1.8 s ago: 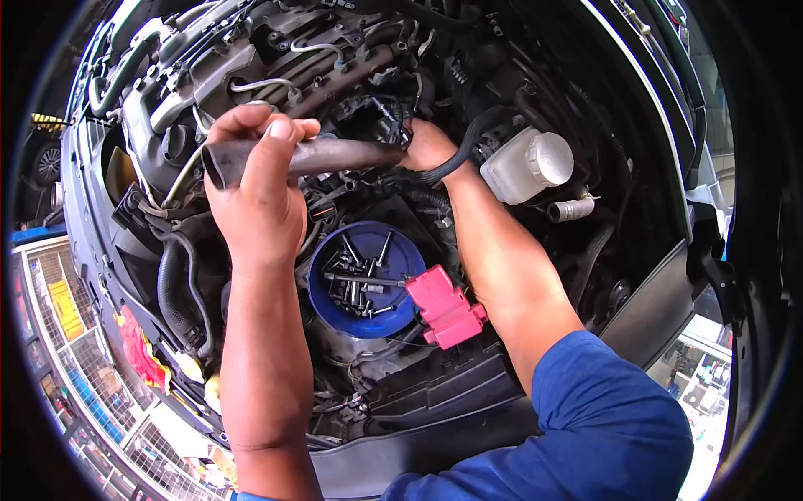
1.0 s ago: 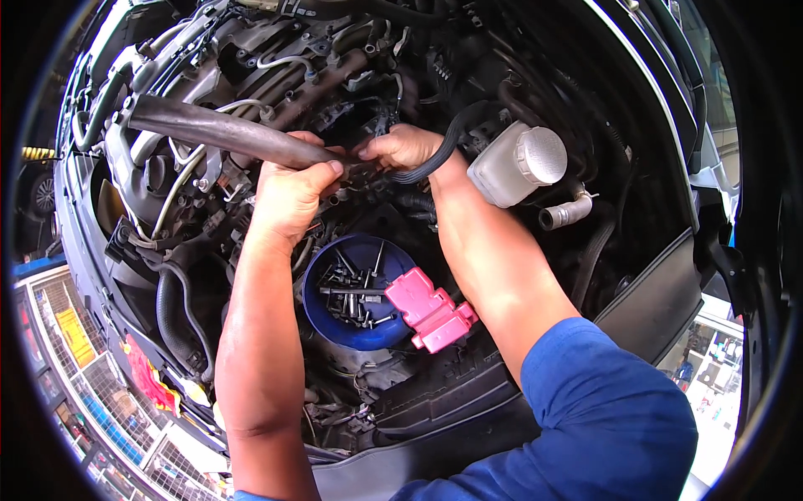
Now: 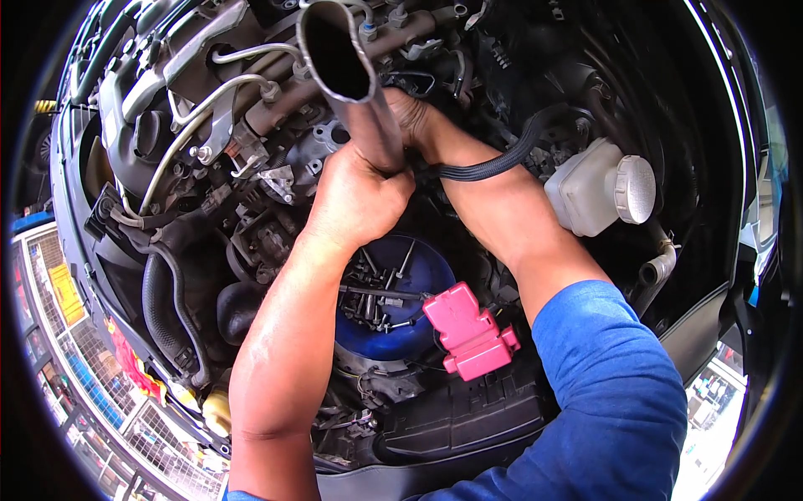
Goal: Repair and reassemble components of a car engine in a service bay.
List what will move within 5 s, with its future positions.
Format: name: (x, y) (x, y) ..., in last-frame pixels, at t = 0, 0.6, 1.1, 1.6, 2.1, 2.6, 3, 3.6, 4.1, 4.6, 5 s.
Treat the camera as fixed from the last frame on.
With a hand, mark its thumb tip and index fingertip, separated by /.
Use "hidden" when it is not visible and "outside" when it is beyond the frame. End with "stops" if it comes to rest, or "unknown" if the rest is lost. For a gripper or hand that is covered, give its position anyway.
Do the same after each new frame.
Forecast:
socket wrench with long metal pipe handle: (361, 106) (389, 87) (337, 129) (377, 107) (326, 170) (381, 19) (393, 147) (396, 142) (458, 5) (304, 101) (434, 30)
left hand: (400, 175)/(401, 152) (396, 164)/(394, 139) (385, 167)/(383, 142) (396, 155)/(391, 125) (275, 141)/(216, 103) (475, 33)/(468, 15) (477, 23)/(475, 21) (505, 22)/(492, 21) (490, 18)/(473, 13) (413, 88)/(400, 76) (488, 35)/(474, 34)
right hand: (351, 92)/(332, 93) (357, 88)/(336, 89) (353, 86)/(328, 99) (373, 117)/(366, 120) (372, 167)/(373, 133) (374, 177)/(364, 146) (367, 172)/(363, 140) (374, 174)/(374, 143) (373, 165)/(365, 133) (357, 166)/(358, 147) (364, 170)/(362, 143)

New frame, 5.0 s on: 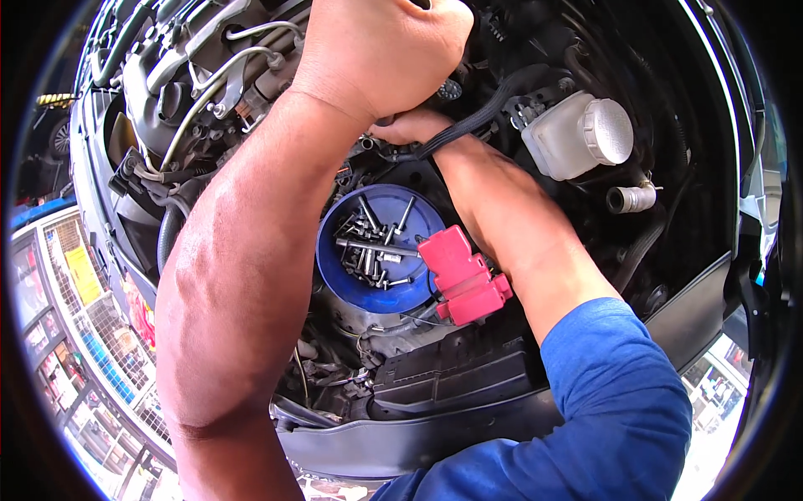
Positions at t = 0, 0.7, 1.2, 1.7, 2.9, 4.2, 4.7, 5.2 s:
socket wrench with long metal pipe handle: (420, 5) (397, 34) (335, 76) (253, 208) (200, 147) (221, 166) (230, 157) (212, 199)
left hand: outside (432, 42)/outside (399, 124)/(380, 95) (352, 186)/(321, 151) (294, 167)/(289, 141) (150, 141)/(145, 159) (175, 131)/(170, 133) (130, 224)/(109, 204)
right hand: (369, 137)/(367, 112) (371, 139)/(357, 114) (397, 142)/(400, 116) (388, 140)/(369, 135) (314, 169)/(324, 154) (309, 172)/(318, 156) (308, 169)/(323, 154) (321, 178)/(330, 160)

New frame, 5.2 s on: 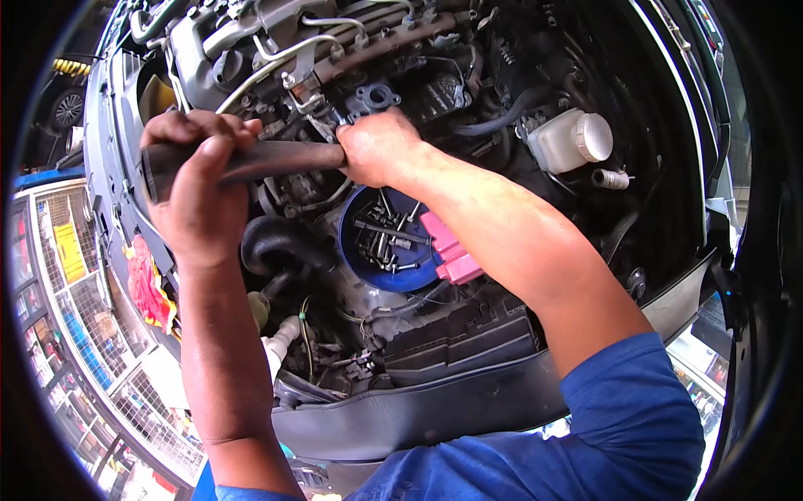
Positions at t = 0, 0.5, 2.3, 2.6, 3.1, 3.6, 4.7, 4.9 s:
socket wrench with long metal pipe handle: (263, 159) (223, 237) (250, 141) (259, 109) (241, 205) (225, 190) (246, 135) (225, 202)
left hand: (211, 146)/(188, 126) (82, 252)/(90, 234) (206, 142)/(220, 102) (237, 62)/(251, 44) (186, 257)/(172, 234) (179, 213)/(164, 189) (193, 144)/(229, 104) (150, 228)/(151, 212)
right hand: (350, 162)/(358, 149) (332, 235)/(331, 223) (306, 184)/(304, 174) (303, 177)/(304, 170) (308, 182)/(308, 169) (306, 187)/(299, 174) (306, 174)/(307, 161) (308, 171)/(309, 156)

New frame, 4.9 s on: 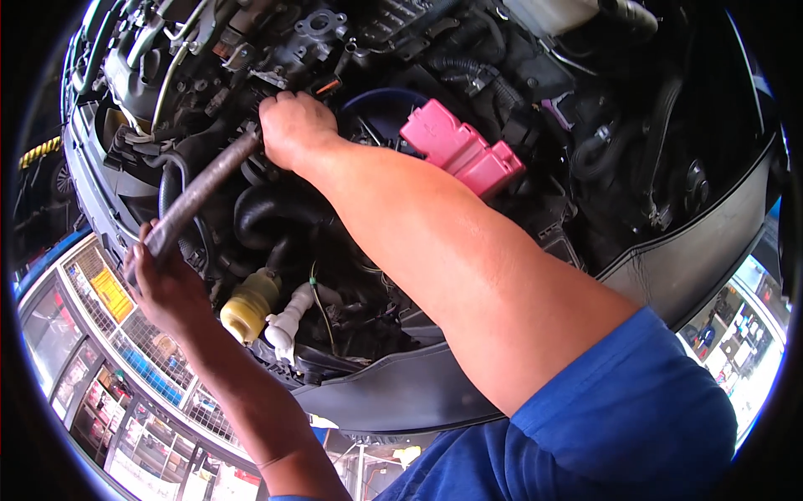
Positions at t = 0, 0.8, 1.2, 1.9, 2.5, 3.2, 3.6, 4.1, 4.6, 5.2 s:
socket wrench with long metal pipe handle: (201, 190) (200, 146) (205, 139) (224, 205) (229, 354) (211, 319) (215, 335) stops
left hand: (130, 244)/(130, 229) (145, 135)/(134, 131) (148, 127)/(142, 123) (126, 278)/(114, 259) (319, 413)/(272, 415) (272, 361)/(245, 363) (277, 309)/(239, 307) (279, 309)/(235, 310) (280, 306)/(234, 307) (287, 298)/(241, 302)
right hand: (277, 127)/(276, 113) (282, 135)/(283, 122) (284, 136)/(285, 126) (309, 155)/(303, 140) (183, 274)/(174, 274) (183, 290)/(179, 274) (390, 42)/(389, 30) (372, 73)/(374, 66) (397, 118)/(390, 119) (393, 102)/(400, 98)

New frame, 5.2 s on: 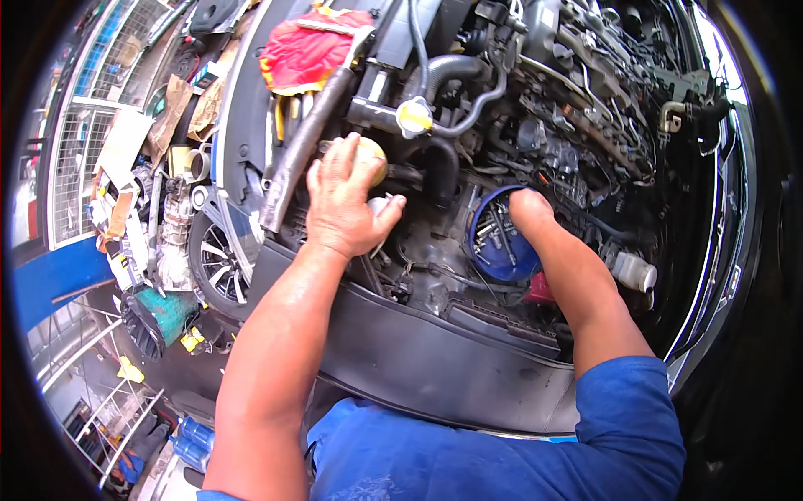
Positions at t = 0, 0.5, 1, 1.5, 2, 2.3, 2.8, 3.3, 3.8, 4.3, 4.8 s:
steel socket extension bar: (503, 234) (503, 234) (503, 234) (503, 234) (506, 237) (507, 238) (511, 242) (488, 383) (468, 442) (478, 450) (476, 443)
small metal bolt: hidden hidden (525, 309) (512, 356) (502, 397) (495, 402) (496, 396) (487, 400) (514, 473) hidden hidden
left hand: (392, 202)/(378, 157) (405, 200)/(389, 159) (369, 196)/(361, 163) (403, 159)/(413, 133) (504, 247)/(505, 244) (508, 247)/(507, 245) (516, 267)/(535, 267) (487, 418)/(492, 399) (525, 447)/(522, 451) (527, 454)/(533, 453) (529, 447)/(527, 450)
right hand: (518, 208)/(519, 210) (535, 217)/(536, 206) (521, 309)/(528, 309) (505, 358)/(515, 357) (493, 398)/(512, 393) (488, 404)/(499, 391) (488, 396)/(498, 391) (482, 405)/(495, 394) (512, 471)/(520, 481) (515, 475)/(532, 478) (502, 485)/(514, 486)

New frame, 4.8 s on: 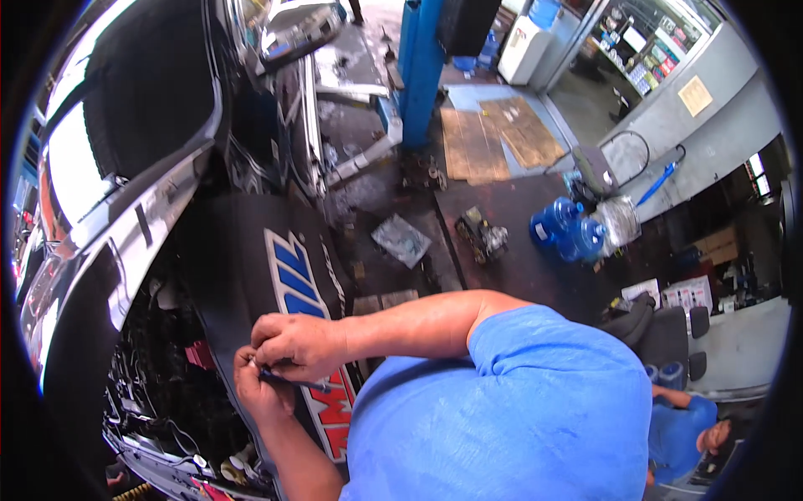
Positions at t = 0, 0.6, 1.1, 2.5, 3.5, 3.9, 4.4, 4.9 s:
steel socket extension bar: (291, 381) (329, 352) (332, 315) (374, 240) (455, 137) (474, 51) outside hidden
left hand: (246, 360)/(254, 353) (299, 326)/(312, 316) (303, 279)/(311, 283) (352, 233)/(358, 224) (440, 120)/(448, 118) (494, 38)/(495, 34) outside outside
right hand: (279, 371)/(266, 366) (320, 325)/(300, 318) (344, 295)/(333, 281) (430, 264)/(423, 261) (496, 13)/(494, 14) outside outside outside

